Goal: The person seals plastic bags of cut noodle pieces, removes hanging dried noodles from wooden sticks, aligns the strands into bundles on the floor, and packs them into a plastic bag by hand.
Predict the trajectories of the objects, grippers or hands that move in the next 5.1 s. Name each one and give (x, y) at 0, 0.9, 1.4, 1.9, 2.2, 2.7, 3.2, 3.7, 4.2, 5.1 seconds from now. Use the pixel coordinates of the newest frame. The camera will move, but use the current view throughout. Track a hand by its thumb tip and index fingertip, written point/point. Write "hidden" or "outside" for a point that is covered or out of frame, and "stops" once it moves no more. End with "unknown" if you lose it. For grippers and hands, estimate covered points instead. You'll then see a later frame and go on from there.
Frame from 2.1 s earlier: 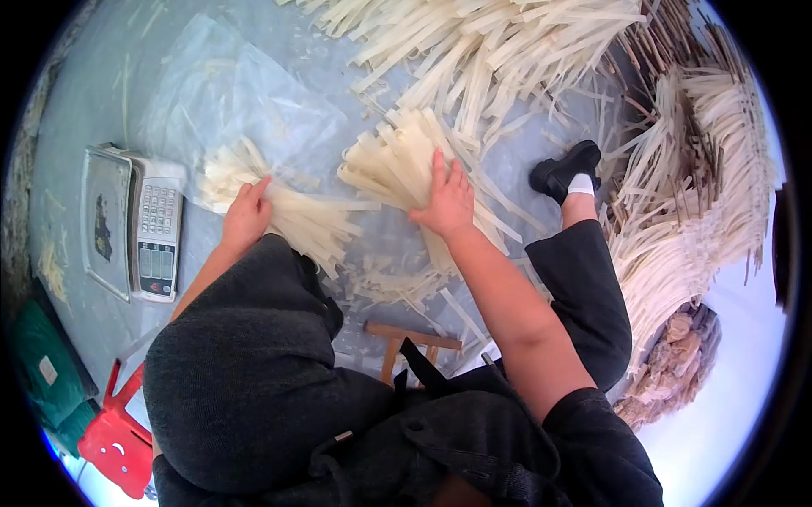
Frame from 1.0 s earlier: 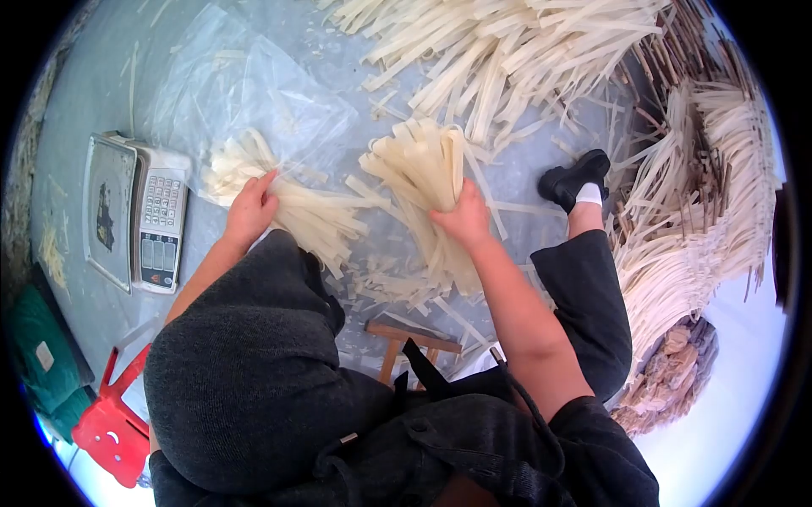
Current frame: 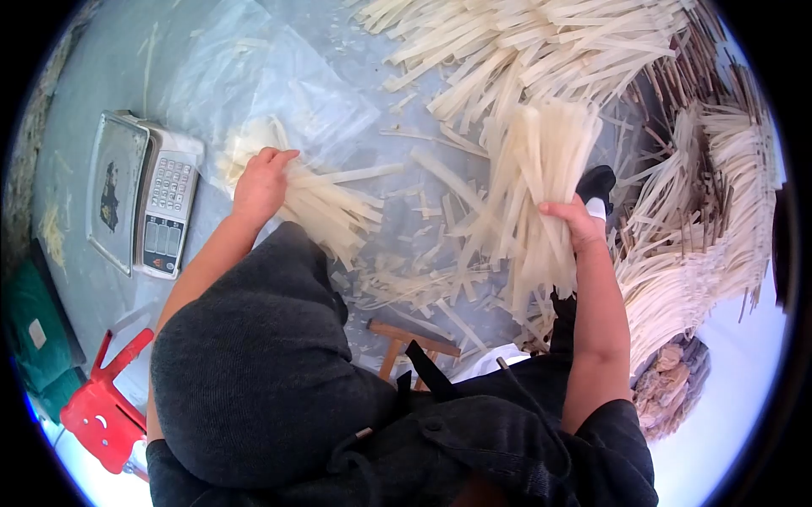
large bundle of dried flat noodles: (535, 196) (364, 184) (336, 197) (326, 195) (327, 198) (332, 184) (330, 189) (321, 155) (339, 151) (340, 145)
clear plastic bag: (269, 89) (240, 89) (235, 83) (237, 80) (239, 83) (240, 83) (250, 95) (272, 106) (276, 111) (278, 118)
left hand: (280, 178)/(293, 152) (267, 129)/(272, 135) (256, 113)/(255, 109) (281, 109)/(282, 101) (311, 116)/(304, 115) (259, 130)/(272, 115) (311, 148)/(311, 135) (270, 178)/(259, 159) (291, 201)/(290, 213) (246, 75)/(233, 73)
right hand: (543, 210)/(538, 186) (376, 200)/(399, 161) (354, 213)/(374, 171) (350, 213)/(360, 173) (348, 210)/(357, 170) (354, 194)/(369, 151) (335, 200)/(356, 151) (346, 161)/(370, 110) (403, 165)/(402, 131) (454, 160)/(459, 159)

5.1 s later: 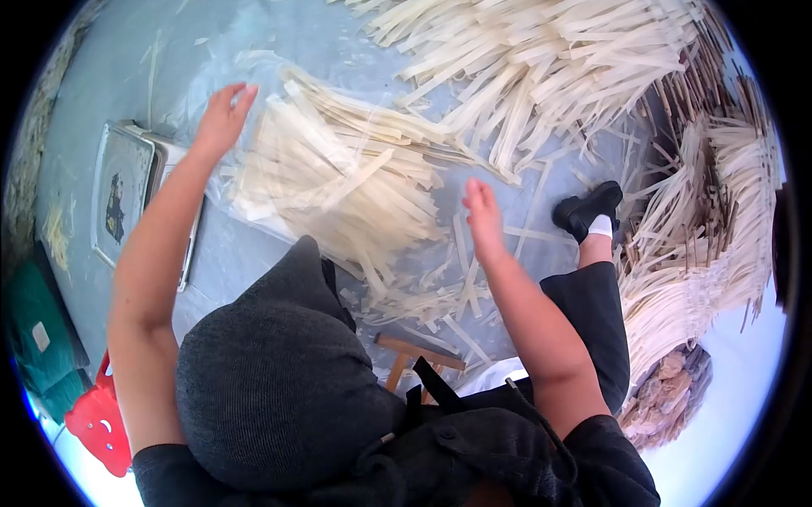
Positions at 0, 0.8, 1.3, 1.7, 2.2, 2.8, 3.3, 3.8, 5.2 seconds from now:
large bundle of dried flat noodles: (349, 162) (349, 162) (348, 172) (322, 148) stops
handful of loose noodle strands: hidden hidden hidden hidden (447, 240) (458, 230) (487, 322) (525, 222) (447, 254)
single long noodle strand: hidden hidden hidden (530, 215) (530, 215) (530, 215) (530, 215) hidden (339, 238)
left hand: (253, 92)/(239, 87) (224, 169)/(219, 160) (252, 193)/(274, 196) (282, 197)/(300, 210) (320, 236)/(324, 231) (318, 249)/(319, 240) (319, 247)/(320, 239) (314, 247)/(316, 239) (276, 141)/(288, 146)
right hand: (465, 183)/(469, 179) (446, 131)/(465, 119) (426, 211)/(419, 218) (426, 155)/(431, 156) (462, 267)/(467, 257) (475, 262)/(476, 250) (453, 319)/(458, 313) (520, 228)/(534, 222) (432, 262)/(427, 268)

